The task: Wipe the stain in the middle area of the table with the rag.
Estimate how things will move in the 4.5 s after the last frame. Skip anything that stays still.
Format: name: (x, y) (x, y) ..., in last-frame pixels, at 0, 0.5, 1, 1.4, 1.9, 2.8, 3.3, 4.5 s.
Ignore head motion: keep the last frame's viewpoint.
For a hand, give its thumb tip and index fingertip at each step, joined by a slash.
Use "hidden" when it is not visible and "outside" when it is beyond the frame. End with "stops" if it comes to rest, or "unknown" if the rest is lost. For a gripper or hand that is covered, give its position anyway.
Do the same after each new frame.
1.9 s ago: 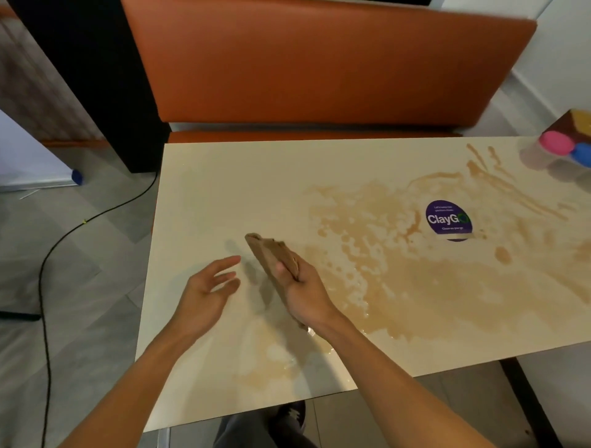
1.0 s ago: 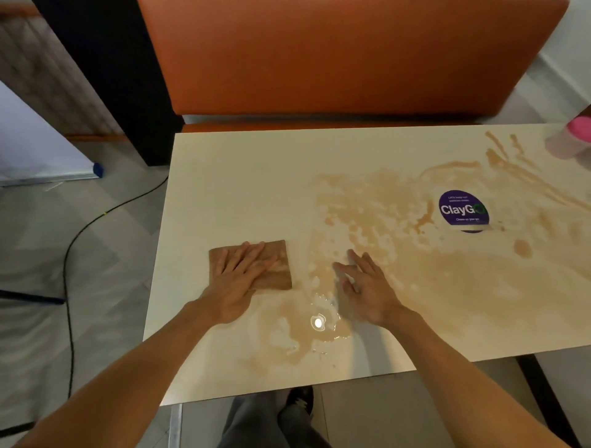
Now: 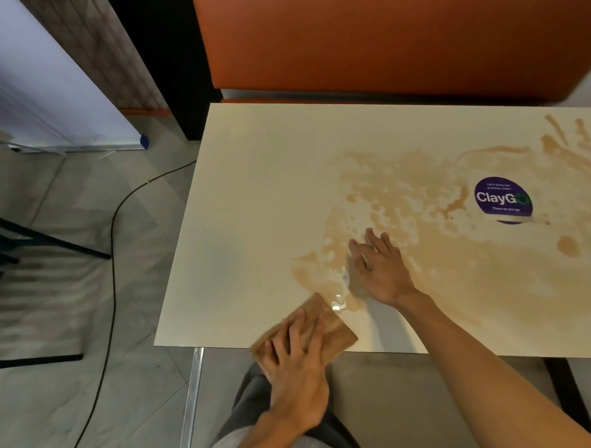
brown folded rag: (305, 337) (321, 308) (275, 247) (301, 310) (339, 322) (328, 322) (355, 321) (376, 331)
left hand: (309, 366)/(318, 310) (320, 310)/(335, 301) (283, 261)/(294, 232) (306, 330)/(321, 290) (332, 325)/(345, 321) (318, 359)/(348, 312) (342, 319)/(360, 315) (359, 332)/(376, 329)
right hand: (356, 254)/(349, 242) (369, 254)/(357, 246) (386, 264)/(377, 249) (386, 263)/(377, 249) (387, 266)/(377, 249) (393, 276)/(386, 257) (415, 286)/(412, 267) (413, 300)/(404, 287)

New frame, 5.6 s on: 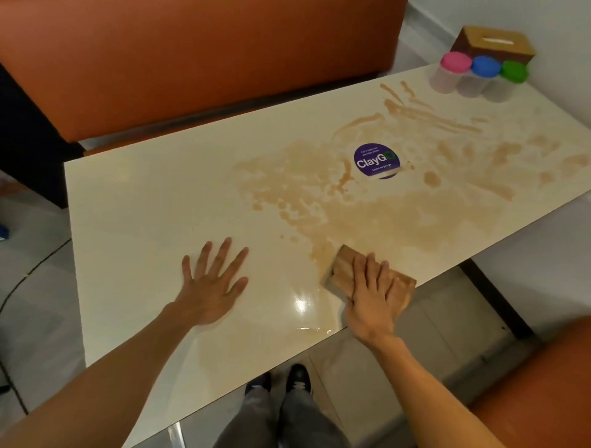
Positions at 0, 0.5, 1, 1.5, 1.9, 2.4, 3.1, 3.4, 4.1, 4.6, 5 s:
brown folded rag: (369, 280) (323, 306) (277, 347) (307, 246) (286, 284) (278, 357) (270, 287) (285, 330) (291, 255) (276, 150) (242, 103)
left hand: (244, 277)/(243, 248) (242, 277)/(242, 248) (240, 277)/(241, 248) (237, 275)/(241, 247) (234, 272)/(241, 246) (232, 273)/(242, 248) (217, 291)/(216, 262) (219, 291)/(215, 261) (223, 265)/(225, 246) (215, 213)/(210, 195) (201, 192)/(178, 177)
right hand: (351, 299)/(363, 255) (302, 323)/(317, 276) (270, 364)/(251, 322) (303, 259)/(290, 225) (279, 306)/(262, 269) (284, 383)/(248, 364) (272, 308)/(246, 280) (294, 351)/(255, 330) (300, 261)/(277, 253) (280, 158)/(261, 151) (255, 112)/(234, 95)

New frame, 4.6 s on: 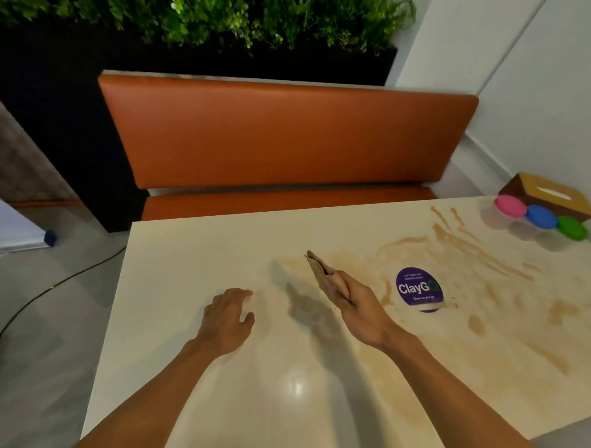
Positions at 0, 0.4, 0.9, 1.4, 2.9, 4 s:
brown folded rag: (329, 280) (302, 211) (274, 238) (282, 277) (329, 251) (326, 381)
left hand: (251, 311)/(251, 289) (243, 285)/(226, 263) (243, 286)/(227, 263) (238, 285)/(225, 263) (241, 287)/(227, 266) (240, 290)/(226, 268)
right hand: (331, 287)/(316, 280) (312, 222)/(297, 203) (271, 253)/(254, 229) (288, 295)/(259, 281) (315, 263)/(317, 236) (322, 402)/(302, 372)

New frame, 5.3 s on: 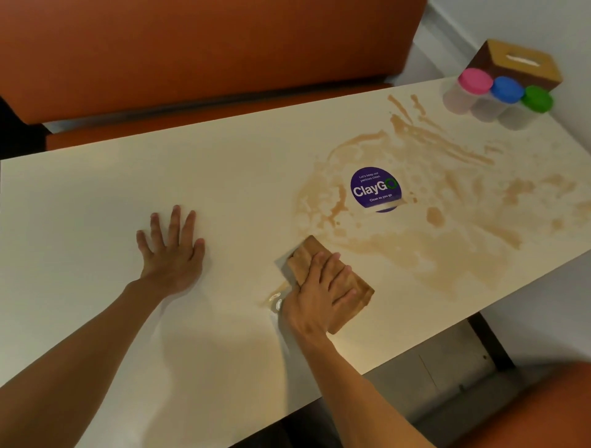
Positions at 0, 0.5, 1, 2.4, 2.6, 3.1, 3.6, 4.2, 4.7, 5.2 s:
brown folded rag: (330, 283) (279, 329) (270, 210) (341, 324) (321, 263) (258, 334) (372, 340) (300, 305) (209, 301) (307, 338)
left hand: (198, 241)/(189, 213) (198, 240)/(189, 213) (178, 295)/(162, 261) (192, 337)/(172, 304) (196, 359)/(165, 329) (189, 363)/(165, 332) (188, 365)/(168, 332) (350, 357)/(283, 280) (219, 310)/(199, 277) (331, 337)/(305, 307)
right hand: (305, 286)/(326, 248) (278, 355)/(252, 315) (289, 228)/(265, 195) (354, 330)/(333, 323) (332, 279)/(309, 269) (275, 353)/(233, 335) (393, 358)/(353, 341) (290, 316)/(269, 318) (376, 282)/(360, 269) (388, 285)/(365, 270)

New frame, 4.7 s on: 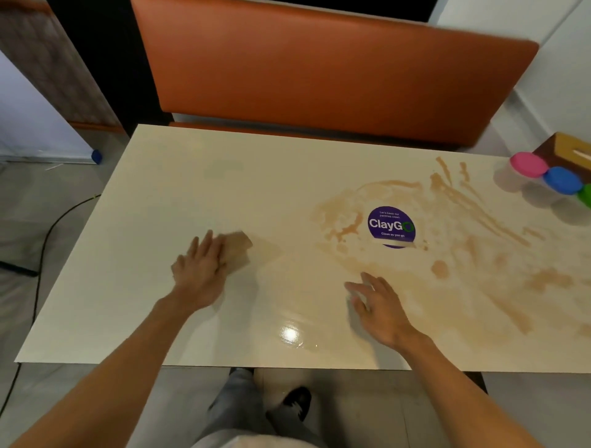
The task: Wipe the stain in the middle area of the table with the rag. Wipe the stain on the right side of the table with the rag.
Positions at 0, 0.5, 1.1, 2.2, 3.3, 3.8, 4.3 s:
brown folded rag: (218, 254) (278, 316) (338, 354) (360, 356) (342, 213) (325, 159) (325, 214)
left hand: (222, 263)/(219, 234) (299, 328)/(286, 289) (354, 355)/(363, 328) (375, 381)/(378, 336) (340, 186)/(351, 190) (281, 199)/(277, 179) (280, 202)/(277, 181)
right hand: (355, 297)/(347, 283) (366, 306)/(351, 286) (382, 299)/(361, 291) (398, 313)/(385, 300) (337, 200)/(331, 196) (338, 170)/(322, 146) (324, 231)/(309, 196)

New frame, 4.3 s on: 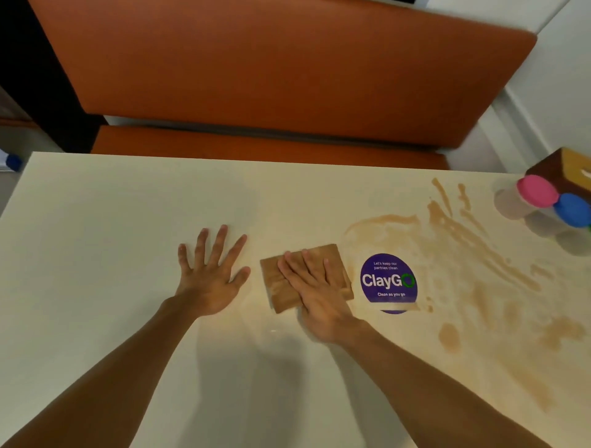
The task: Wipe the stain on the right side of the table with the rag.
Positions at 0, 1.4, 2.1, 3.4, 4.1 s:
brown folded rag: (307, 277) (377, 222) (324, 282) (486, 427) (375, 406)
left hand: (247, 268)/(241, 233) (287, 258)/(278, 223) (279, 256)/(275, 223) (289, 273)/(294, 245) (291, 274)/(295, 244)
right hand: (306, 298)/(284, 256) (362, 234)/(363, 197) (306, 295)/(307, 254) (460, 422)/(494, 385) (347, 403)/(385, 364)

